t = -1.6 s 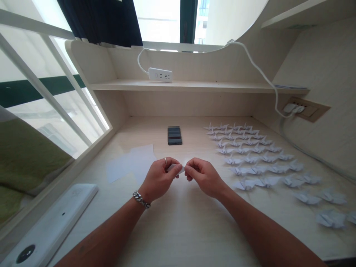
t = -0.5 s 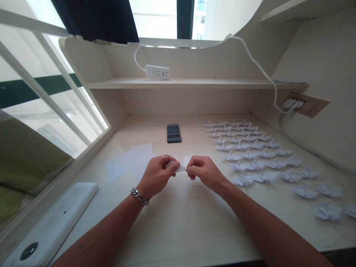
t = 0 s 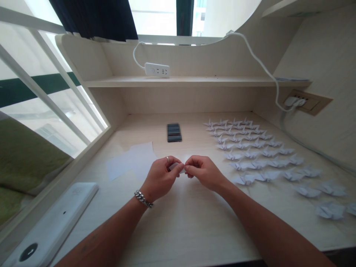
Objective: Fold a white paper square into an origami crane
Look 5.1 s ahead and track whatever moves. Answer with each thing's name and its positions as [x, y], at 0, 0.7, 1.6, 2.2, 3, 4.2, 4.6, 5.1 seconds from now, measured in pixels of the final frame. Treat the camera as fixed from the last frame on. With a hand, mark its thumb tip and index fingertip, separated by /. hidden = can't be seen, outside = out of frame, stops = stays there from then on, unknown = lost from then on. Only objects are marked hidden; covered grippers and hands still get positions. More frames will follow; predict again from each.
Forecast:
folded white origami paper: [178, 168] [181, 165] [198, 157] [190, 160] [174, 159] [182, 163] [183, 163] [181, 160]
left hand: [184, 165]/[182, 170] [182, 161]/[181, 165] [177, 166]/[177, 169] [179, 162]/[179, 165] [176, 154]/[173, 159] [182, 159]/[179, 163] [185, 161]/[180, 163] [182, 157]/[178, 162]
right hand: [186, 168]/[186, 171] [187, 158]/[187, 163] [200, 150]/[203, 155] [195, 153]/[196, 157] [191, 165]/[190, 167] [184, 162]/[184, 153] [187, 161]/[186, 161] [185, 164]/[183, 158]

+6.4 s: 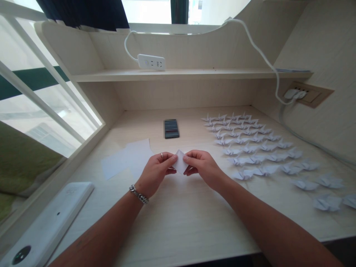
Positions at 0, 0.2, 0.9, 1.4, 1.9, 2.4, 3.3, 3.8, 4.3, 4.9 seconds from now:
folded white origami paper: [180, 162] [180, 163] [180, 173] [181, 169] [180, 167] [180, 167] [179, 162] [180, 157] [181, 157] [177, 158]
left hand: [180, 156]/[178, 163] [181, 158]/[179, 164] [181, 160]/[179, 166] [182, 161]/[179, 161] [181, 160]/[179, 159] [181, 160]/[179, 160] [181, 160]/[172, 158] [182, 161]/[175, 161] [178, 159]/[177, 159] [173, 151]/[170, 152]
right hand: [182, 157]/[183, 162] [182, 157]/[182, 162] [180, 163]/[182, 168] [181, 159]/[182, 164] [183, 160]/[182, 162] [183, 161]/[182, 162] [186, 160]/[183, 157] [185, 158]/[187, 157] [183, 161]/[183, 151] [179, 160]/[179, 162]

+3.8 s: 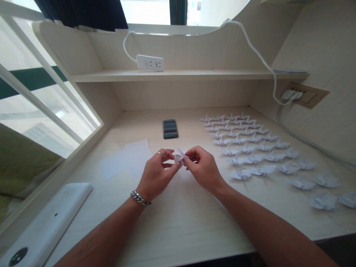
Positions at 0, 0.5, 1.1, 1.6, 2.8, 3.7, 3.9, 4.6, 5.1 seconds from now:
folded white origami paper: [179, 157] [180, 158] [176, 158] [176, 159] [172, 147] [169, 150] [167, 148] [169, 150] [171, 156]
left hand: [181, 162]/[174, 161] [177, 160]/[176, 159] [172, 152]/[169, 153] [174, 162]/[173, 153] [169, 149]/[172, 142] [164, 152]/[166, 139] [160, 150]/[162, 139] [166, 152]/[168, 141] [176, 157]/[175, 149]
right hand: [184, 158]/[186, 157] [182, 161]/[182, 151] [178, 160]/[178, 163] [181, 164]/[181, 155] [175, 149]/[172, 144] [178, 153]/[172, 145] [178, 150]/[173, 145] [181, 149]/[175, 146] [178, 150]/[174, 143]

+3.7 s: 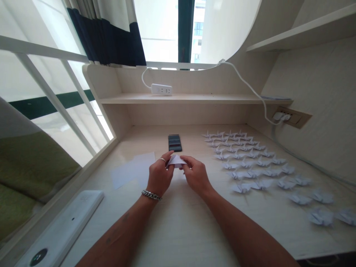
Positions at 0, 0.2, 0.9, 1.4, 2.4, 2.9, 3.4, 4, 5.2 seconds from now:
folded white origami paper: [176, 161] [174, 159] [177, 161] [177, 166] [175, 164] [176, 165] [176, 165] [176, 168] [179, 168]
left hand: [172, 163]/[174, 152] [169, 161]/[171, 152] [174, 163]/[176, 153] [182, 168]/[182, 161] [181, 161]/[178, 161] [182, 161]/[179, 161] [182, 165]/[181, 159] stops

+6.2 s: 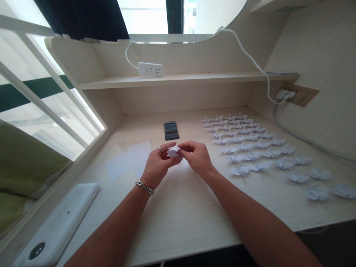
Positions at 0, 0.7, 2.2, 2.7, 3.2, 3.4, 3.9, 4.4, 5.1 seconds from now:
folded white origami paper: [174, 152] [174, 155] [177, 159] stops
left hand: [182, 158]/[177, 144] [180, 153]/[177, 146] [185, 157]/[182, 164] [184, 159]/[180, 164] stops

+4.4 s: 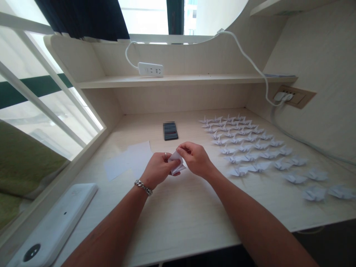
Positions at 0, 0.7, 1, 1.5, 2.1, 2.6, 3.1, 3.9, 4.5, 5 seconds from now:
folded white origami paper: [177, 162] [177, 161] [177, 162] [176, 161] [172, 155] [173, 156] [173, 155] [177, 152] [178, 154] [178, 156]
left hand: [182, 161]/[179, 168] [182, 161]/[179, 167] [183, 162]/[179, 168] [182, 161]/[178, 167] [178, 154]/[177, 158] [177, 155]/[175, 151] [178, 155]/[176, 149] [173, 151]/[173, 148] [177, 153]/[177, 151] [174, 154]/[175, 150]

